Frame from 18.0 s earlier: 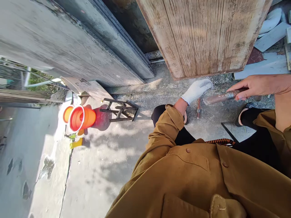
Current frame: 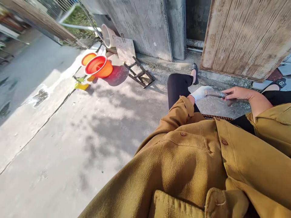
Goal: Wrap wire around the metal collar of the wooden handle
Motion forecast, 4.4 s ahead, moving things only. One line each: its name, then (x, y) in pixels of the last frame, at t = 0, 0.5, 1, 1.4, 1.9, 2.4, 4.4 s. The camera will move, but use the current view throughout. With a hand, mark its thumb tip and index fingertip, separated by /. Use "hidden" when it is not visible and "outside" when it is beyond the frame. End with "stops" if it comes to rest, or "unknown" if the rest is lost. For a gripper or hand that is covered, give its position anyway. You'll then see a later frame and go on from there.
wooden handle with metal collar: (225, 95) (236, 83) (225, 96) (236, 76) (233, 90) (245, 75) (245, 74)
thin metal wire: hidden (231, 81) (220, 96) (230, 74) (228, 90) (240, 72) (239, 72)
right hand: (223, 99)/(218, 96) (229, 85)/(229, 86) (223, 98)/(218, 94) (232, 79)/(231, 73) (230, 92)/(224, 86) (240, 77)/(239, 75) (239, 77)/(237, 75)

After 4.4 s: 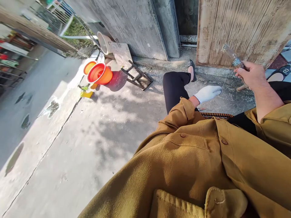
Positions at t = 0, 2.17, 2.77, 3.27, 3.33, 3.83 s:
wooden handle with metal collar: (241, 66) (239, 72) (233, 78) (239, 74) (248, 65) (235, 72)
thin metal wire: (234, 64) (234, 69) (227, 78) (242, 63) (244, 61) (230, 71)
left hand: (219, 91)/(221, 93) (221, 84)/(221, 88) (219, 86)/(220, 87) unknown
right hand: (235, 69)/(233, 68) (232, 78)/(232, 77) (229, 83)/(230, 79) (234, 81)/(232, 81) (241, 69)/(241, 71) (232, 77)/(234, 71)

